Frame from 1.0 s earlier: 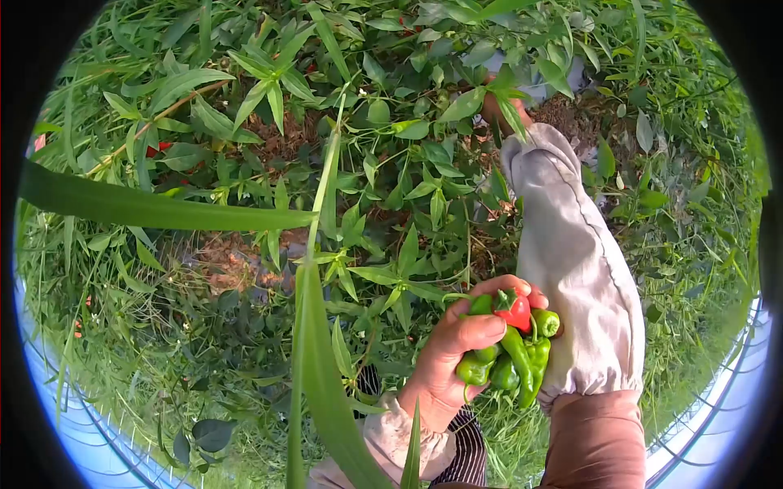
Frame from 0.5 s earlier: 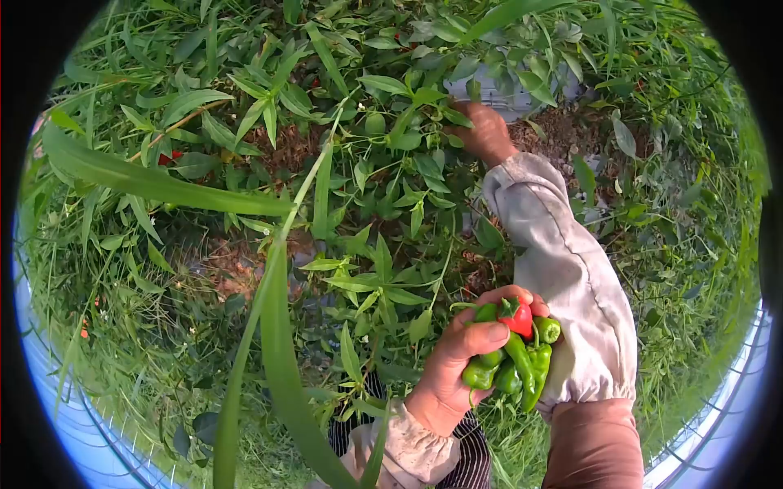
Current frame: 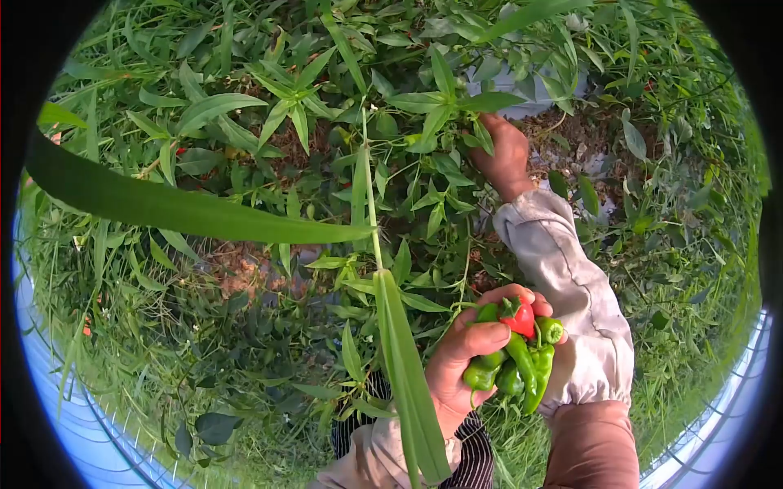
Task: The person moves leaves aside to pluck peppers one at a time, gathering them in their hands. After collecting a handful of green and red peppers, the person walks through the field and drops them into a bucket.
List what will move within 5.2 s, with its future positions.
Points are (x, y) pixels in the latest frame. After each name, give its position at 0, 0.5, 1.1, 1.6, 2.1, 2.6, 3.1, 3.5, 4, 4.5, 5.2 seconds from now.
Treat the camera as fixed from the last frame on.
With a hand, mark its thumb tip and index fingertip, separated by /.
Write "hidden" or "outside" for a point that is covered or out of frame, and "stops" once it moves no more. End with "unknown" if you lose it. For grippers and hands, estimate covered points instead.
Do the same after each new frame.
bunch of green peppers with one red pepper: (515, 348) (515, 344) (533, 351) (524, 346) (526, 346) (531, 343) (495, 405) (466, 422) (431, 454) (431, 460) hidden
handful of slender green peppers: hidden hidden hidden (599, 137) (510, 175) (513, 164) (516, 152) (518, 144) (479, 103) (576, 398) outside
left hand: (497, 331)/(526, 294) (498, 327)/(527, 293) (519, 333)/(544, 301) (505, 326)/(534, 297) (501, 325)/(530, 292) (508, 326)/(542, 290) (464, 406)/(517, 379) (431, 412)/(479, 381) (409, 443)/(447, 412) (412, 451)/(437, 428) unknown
right hand: (467, 137)/(476, 117) (473, 129)/(468, 116) (468, 146)/(464, 134) (610, 124)/(593, 111) (495, 163)/(496, 158) (554, 118)/(560, 111) (542, 101)/(551, 95) (507, 105)/(507, 94) (462, 56)/(468, 53) (611, 368)/(591, 367) unknown

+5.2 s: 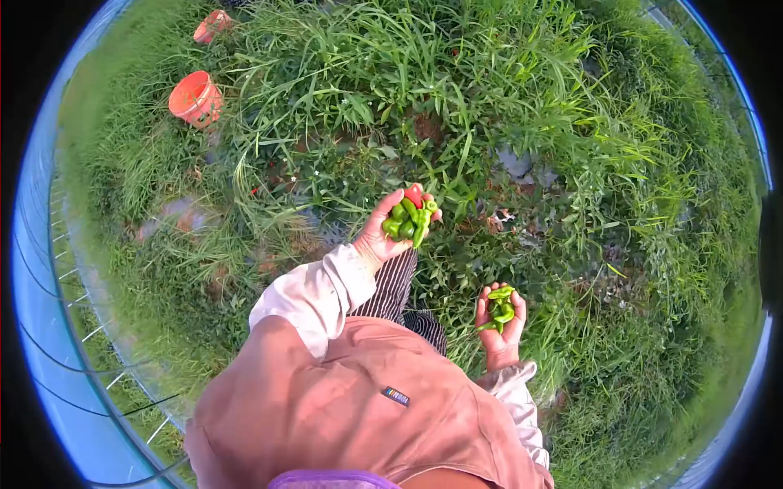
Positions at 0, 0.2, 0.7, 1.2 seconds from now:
bunch of green peppers with one red pepper: (410, 216) (381, 210) (322, 230) (197, 156)
handful of slender green peppers: (500, 308) (509, 324) (494, 312) (413, 242)
left hand: (398, 190)/(417, 188) (358, 180)/(382, 173) (301, 207)/(316, 195) (181, 152)/(189, 145)
right hand: (516, 293)/(506, 286) (524, 307)/(515, 297) (504, 292)/(493, 283) (417, 218)/(407, 214)

